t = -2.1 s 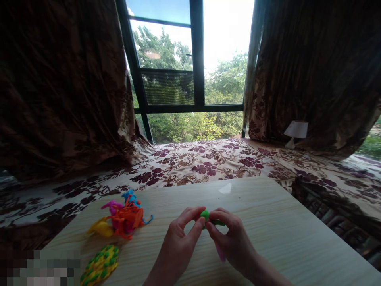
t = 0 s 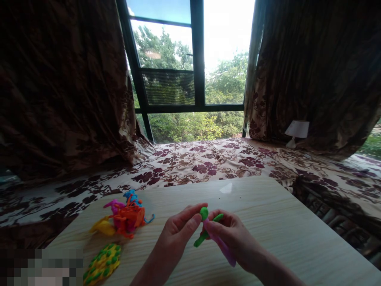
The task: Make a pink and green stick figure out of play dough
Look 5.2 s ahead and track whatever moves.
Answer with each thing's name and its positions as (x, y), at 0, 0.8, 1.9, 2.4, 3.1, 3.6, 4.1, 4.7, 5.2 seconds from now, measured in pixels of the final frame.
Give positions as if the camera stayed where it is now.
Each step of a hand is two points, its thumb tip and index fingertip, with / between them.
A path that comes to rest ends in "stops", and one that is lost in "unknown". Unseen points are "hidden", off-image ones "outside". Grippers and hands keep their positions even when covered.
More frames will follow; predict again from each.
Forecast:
pink and green play dough stick figure: (215, 234) (212, 230) (209, 225) (208, 225) (211, 228) (213, 230) (213, 234) (214, 234) (210, 227)
left hand: (199, 217)/(204, 205) (203, 219)/(207, 212) (201, 212)/(203, 201) (211, 222)/(211, 217) (215, 224)/(217, 225) (217, 224)/(219, 228) (213, 228)/(217, 234) (214, 227)/(219, 229) (211, 219)/(214, 217)
right hand: (210, 223)/(208, 226) (207, 222)/(207, 223) (210, 219)/(209, 216) (218, 206)/(213, 203) (221, 204)/(214, 209) (220, 207)/(216, 216) (219, 216)/(212, 212) (221, 211)/(211, 211) (214, 215)/(210, 219)

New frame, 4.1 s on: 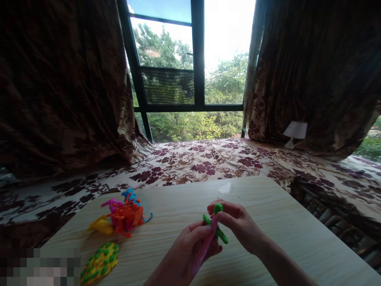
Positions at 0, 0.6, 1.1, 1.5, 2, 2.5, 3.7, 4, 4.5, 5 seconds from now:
pink and green play dough stick figure: (211, 233) (212, 233) (209, 226) (210, 229) (211, 232) (211, 229) (215, 241) (215, 239) (214, 237) (208, 231)
left hand: (211, 227)/(215, 233) (212, 226)/(217, 228) (210, 218)/(213, 216) (212, 221)/(214, 221) (214, 223)/(216, 224) (214, 222)/(213, 220) (219, 237)/(223, 236) (216, 233)/(222, 234) (217, 226)/(217, 226) (204, 217)/(202, 217)
right hand: (217, 215)/(210, 212) (219, 210)/(209, 210) (212, 214)/(208, 218) (214, 213)/(210, 210) (222, 204)/(214, 197) (214, 212)/(210, 210) (221, 221)/(211, 221) (219, 217)/(210, 220) (220, 205)/(210, 205) (213, 222)/(208, 225)

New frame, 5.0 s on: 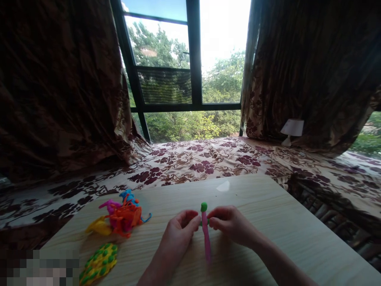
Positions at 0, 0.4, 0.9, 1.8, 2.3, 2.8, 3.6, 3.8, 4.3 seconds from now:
left hand: (201, 216)/(200, 216) (214, 234)/(207, 244) (200, 221)/(202, 224) (204, 218)/(208, 210) (204, 216)/(207, 207) (199, 212)/(202, 210) (199, 216)/(201, 209) (195, 209)/(201, 211) (198, 216)/(204, 221)
right hand: (211, 220)/(206, 223) (217, 219)/(214, 225) (219, 208)/(212, 202) (209, 211)/(207, 208) (207, 219)/(207, 205) (207, 221)/(204, 208) (207, 219)/(204, 219) (208, 220)/(204, 219) (208, 220)/(202, 221)

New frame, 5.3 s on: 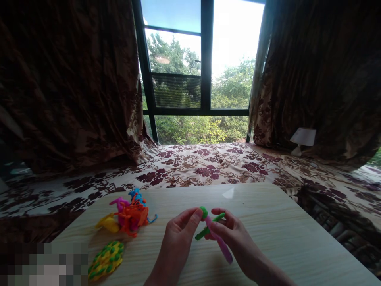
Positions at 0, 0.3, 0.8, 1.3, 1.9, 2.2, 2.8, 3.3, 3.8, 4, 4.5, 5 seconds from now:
pink and green play dough stick figure: (215, 233) (217, 232) (214, 230) (216, 230) (216, 229) (215, 225) (215, 229) (216, 229) (215, 232) (211, 231) (217, 241) (218, 244)
left hand: (203, 213)/(206, 208) (201, 211)/(206, 207) (205, 216)/(207, 214) (207, 221)/(210, 218) (206, 218)/(210, 212) (203, 215)/(204, 211) (209, 219)/(212, 214) (211, 221)/(213, 212) (214, 224)/(212, 220) (213, 223)/(210, 220) (220, 231)/(223, 226) (221, 227)/(223, 223)
right hand: (213, 222)/(212, 214) (212, 222)/(211, 226) (212, 225)/(210, 228) (213, 224)/(211, 230) (213, 223)/(210, 224) (212, 225)/(208, 224) (212, 225)/(209, 230) (212, 224)/(208, 225) (216, 219)/(210, 216) (223, 212)/(217, 205) (221, 223)/(214, 214) (224, 220)/(215, 215)

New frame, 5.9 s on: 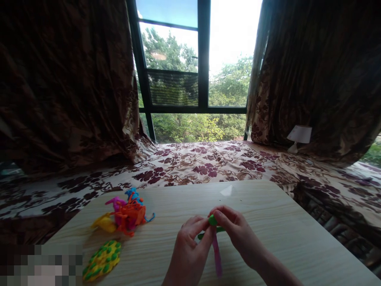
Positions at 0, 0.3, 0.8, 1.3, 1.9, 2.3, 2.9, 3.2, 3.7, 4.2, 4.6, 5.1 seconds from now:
pink and green play dough stick figure: (215, 241) (214, 240) (211, 243) (215, 249) (211, 244) (208, 246) (204, 245) (204, 246) (204, 248) (203, 260) stops
left hand: (218, 228)/(223, 220) (214, 223)/(220, 215) (212, 221)/(218, 219) (217, 227)/(223, 222) (213, 228)/(215, 221) (206, 227)/(211, 231) (192, 227)/(196, 231) (195, 225)/(199, 228) (202, 251)/(209, 249) (179, 238)/(183, 238) (80, 234)/(90, 231) (87, 274)/(105, 250)
right hand: (216, 212)/(211, 219) (222, 207)/(212, 205) (228, 205)/(210, 208) (224, 210)/(207, 222) (215, 216)/(210, 216) (220, 238)/(214, 234) (215, 236)/(210, 230) (219, 225)/(208, 224) (223, 223)/(213, 224) (222, 221)/(214, 222) (220, 222)/(213, 223) (220, 224)/(213, 225)

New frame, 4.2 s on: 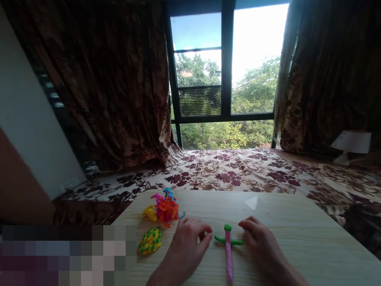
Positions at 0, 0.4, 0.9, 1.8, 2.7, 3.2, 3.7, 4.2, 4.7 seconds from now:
yellow play dough lump with green spots: (150, 241) (150, 241) (151, 242) (223, 229) (226, 245) (223, 240) (225, 241) (225, 240) (223, 243)
left hand: (209, 232)/(212, 234) (142, 215)/(146, 215) (147, 244)/(156, 230) (224, 224)/(225, 211) (232, 237)/(237, 242) (225, 228)/(230, 227) (233, 238)/(234, 231) (230, 233)/(233, 228) (228, 234)/(232, 229)
right hand: (248, 228)/(239, 227) (245, 229)/(238, 228) (245, 231)/(239, 230) (238, 225)/(235, 222) (236, 235)/(235, 241) (233, 237)/(227, 236) (235, 235)/(231, 237) (236, 227)/(233, 228) (236, 234)/(232, 234)

